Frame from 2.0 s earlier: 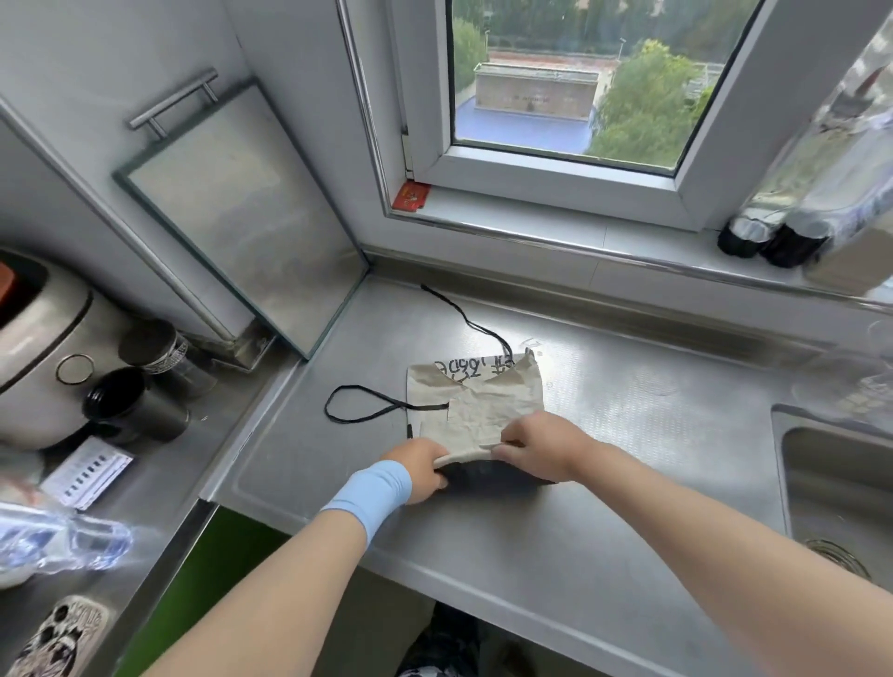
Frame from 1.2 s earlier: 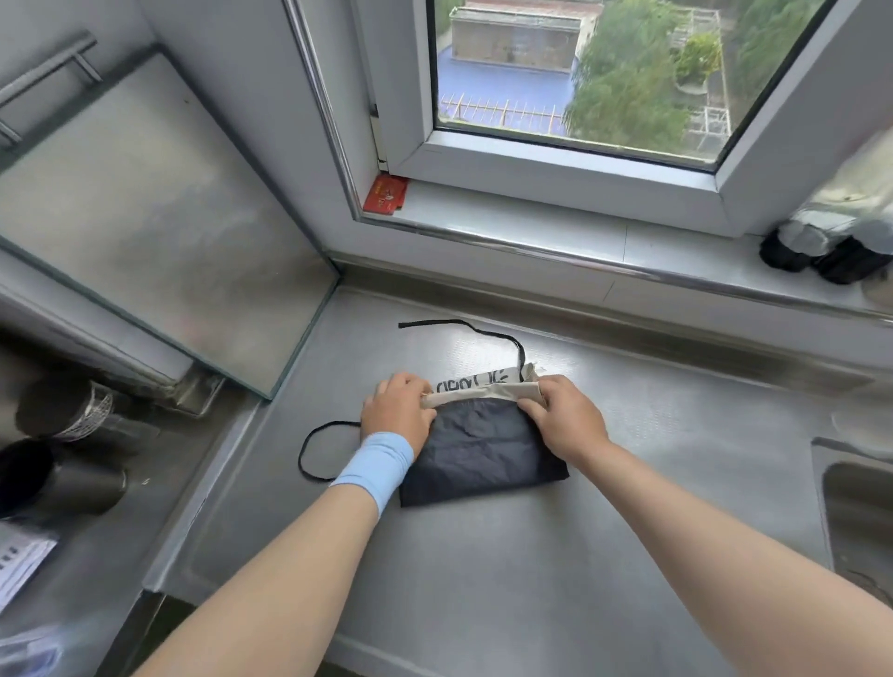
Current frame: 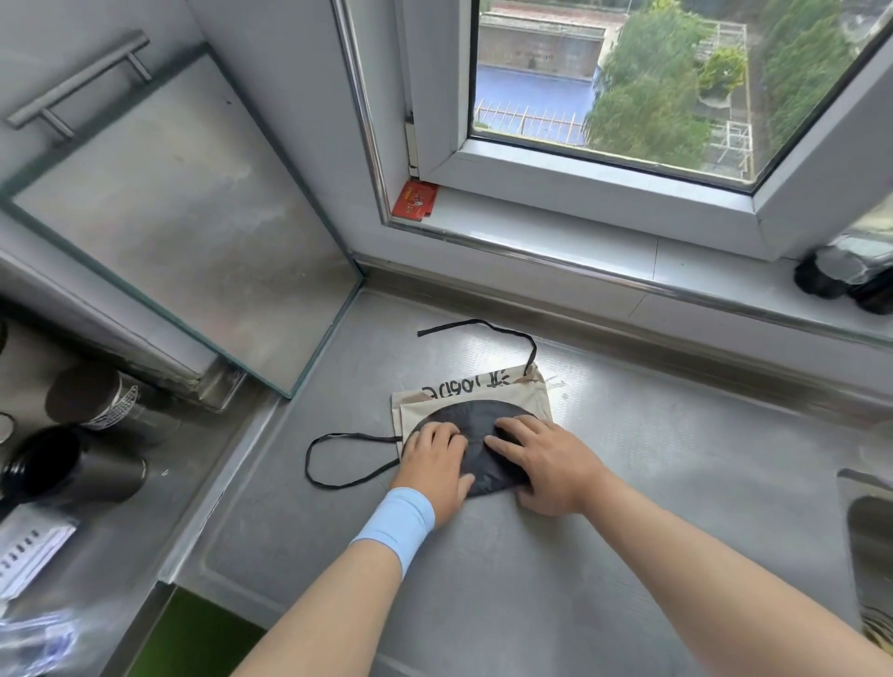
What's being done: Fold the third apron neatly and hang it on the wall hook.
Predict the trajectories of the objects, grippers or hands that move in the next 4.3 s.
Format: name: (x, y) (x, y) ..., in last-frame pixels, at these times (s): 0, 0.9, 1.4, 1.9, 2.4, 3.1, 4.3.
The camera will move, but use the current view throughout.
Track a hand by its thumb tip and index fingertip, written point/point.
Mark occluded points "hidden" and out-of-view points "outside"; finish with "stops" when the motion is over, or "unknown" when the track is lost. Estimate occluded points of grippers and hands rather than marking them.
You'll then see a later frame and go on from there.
left hand: (473, 470)/(463, 438) (444, 431)/(425, 429) (471, 458)/(476, 441) (453, 466)/(444, 430) (450, 462)/(450, 447) (449, 438)/(464, 437) (443, 441)/(466, 431)
right hand: (516, 488)/(493, 438) (520, 417)/(538, 411) (508, 429)/(496, 406) (491, 469)/(496, 404) (505, 443)/(517, 443) (501, 425)/(495, 425) (492, 439)/(488, 424)

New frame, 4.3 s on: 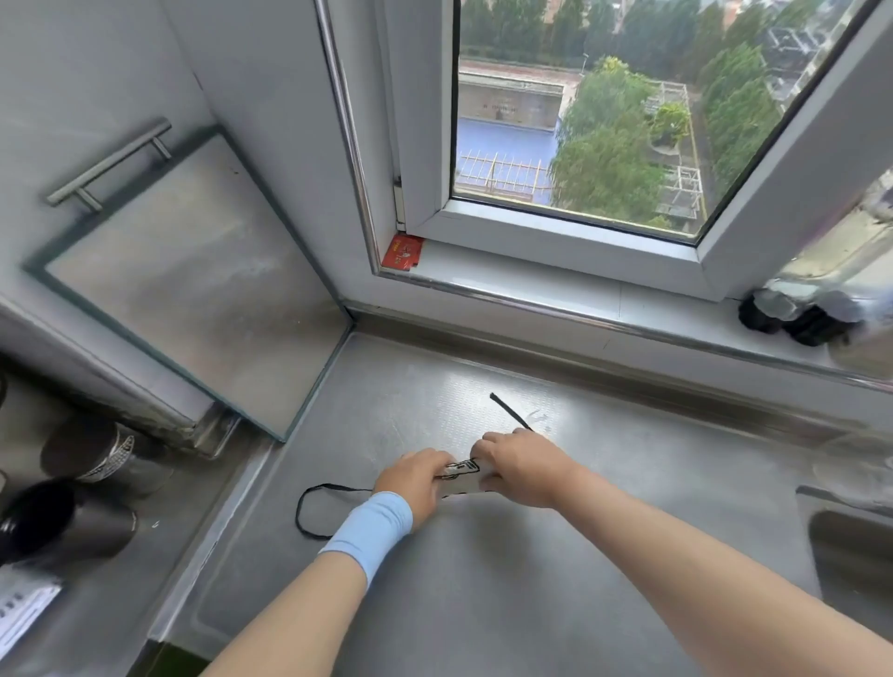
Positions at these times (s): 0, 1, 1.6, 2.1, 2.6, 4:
beige apron with black straps: (463, 477) (407, 547) (243, 494) (251, 437) (230, 417) (230, 462)
left hand: (437, 477)/(458, 466) (431, 567)/(418, 504) (269, 490)/(307, 458) (281, 492)/(296, 432) (258, 485)/(247, 394) (178, 416)/(257, 444)
right hand: (483, 473)/(478, 459) (437, 495)/(439, 497) (241, 436)/(231, 467) (198, 365)/(228, 377) (294, 443)/(292, 458) (270, 532)/(261, 566)

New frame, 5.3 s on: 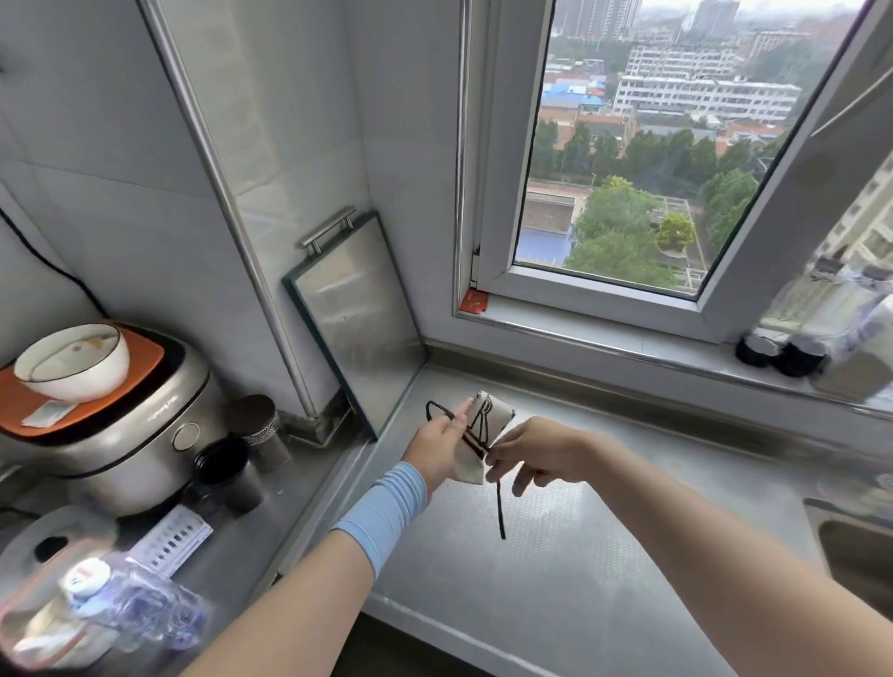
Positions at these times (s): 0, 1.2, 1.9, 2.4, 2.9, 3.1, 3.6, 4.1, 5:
beige apron with black straps: (479, 437) (536, 577) (546, 593) (549, 594) (548, 582) (545, 578) (537, 570) (531, 566) (541, 566)
left hand: (467, 413)/(476, 401) (533, 547)/(536, 548) (546, 565)/(551, 571) (533, 564)/(537, 568) (542, 571)/(540, 567) (528, 559)/(533, 552) (523, 552)/(508, 586) (502, 562)/(514, 580) (541, 540)/(547, 549)
right hand: (497, 457)/(490, 467) (534, 541)/(558, 538) (549, 550)/(547, 553) (549, 564)/(552, 582) (549, 562)/(554, 568) (538, 558)/(543, 572) (542, 557)/(551, 570) (561, 553)/(558, 559) (551, 552)/(547, 548)

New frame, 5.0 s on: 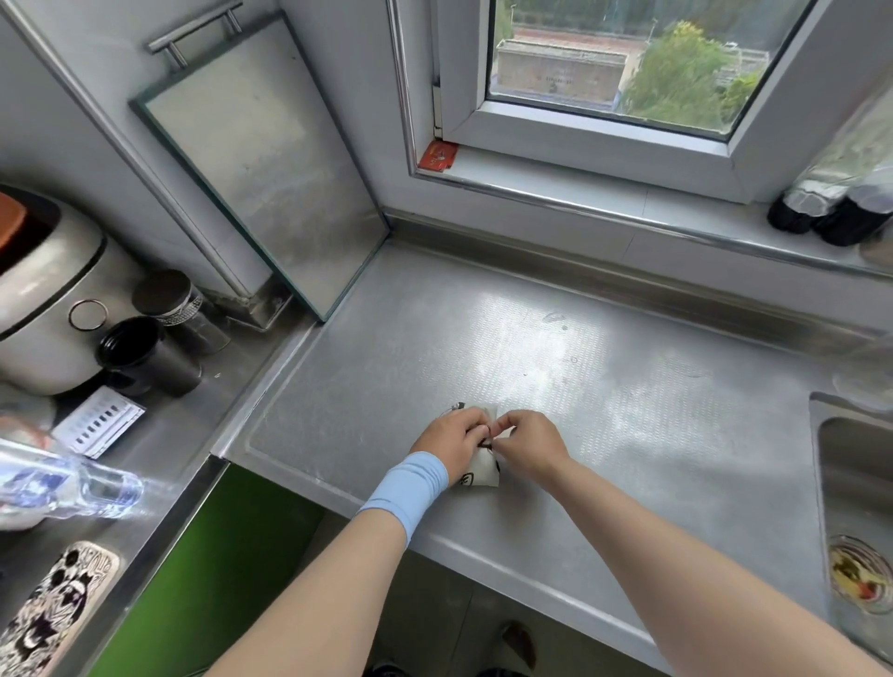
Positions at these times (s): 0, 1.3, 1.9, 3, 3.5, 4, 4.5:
beige apron with black straps: (480, 455) (489, 454) (488, 465) (489, 456) (488, 448) (495, 442) (500, 441)
left hand: (481, 430)/(486, 439) (500, 442)/(501, 447) (499, 454)/(502, 456) (490, 437)/(499, 444) (469, 436)/(478, 444) (471, 434)/(476, 450) (466, 433)/(471, 444)
right hand: (494, 441)/(490, 438) (503, 437)/(509, 437) (506, 425)/(500, 429) (488, 448)/(489, 442) (510, 436)/(515, 452) (514, 430)/(520, 444) (526, 432)/(529, 447)

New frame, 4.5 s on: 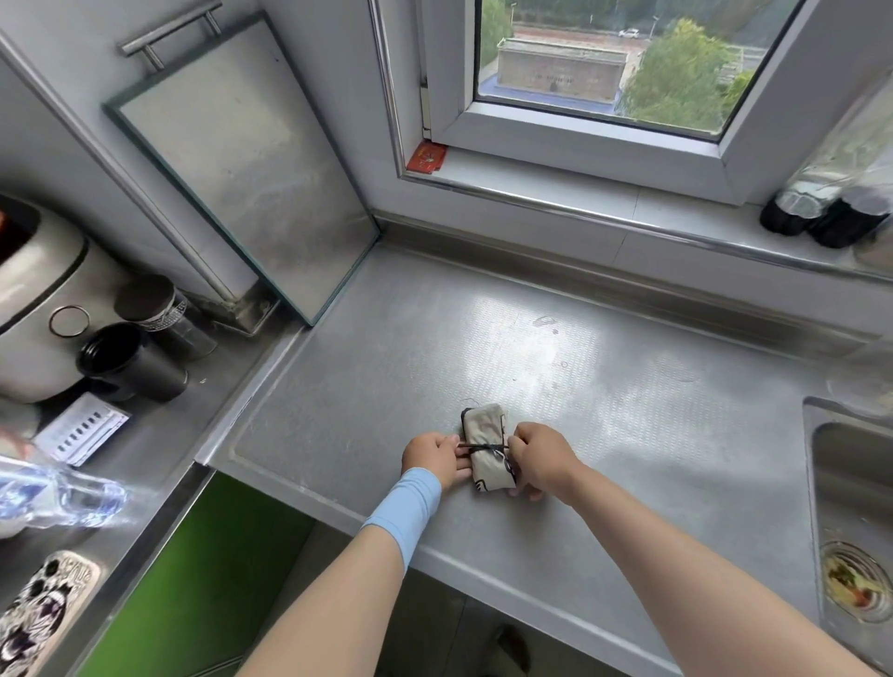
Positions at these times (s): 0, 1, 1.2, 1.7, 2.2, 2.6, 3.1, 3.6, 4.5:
beige apron with black straps: (487, 448) (485, 433) (470, 388) (362, 165) outside hidden hidden hidden hidden
left hand: (453, 439)/(458, 451) (474, 443)/(478, 416) (452, 391)/(465, 369) (349, 175)/(354, 151) outside unknown
right hand: (514, 439)/(516, 454) (511, 443)/(503, 422) (495, 396)/(484, 369) (371, 172)/(344, 147) outside unknown

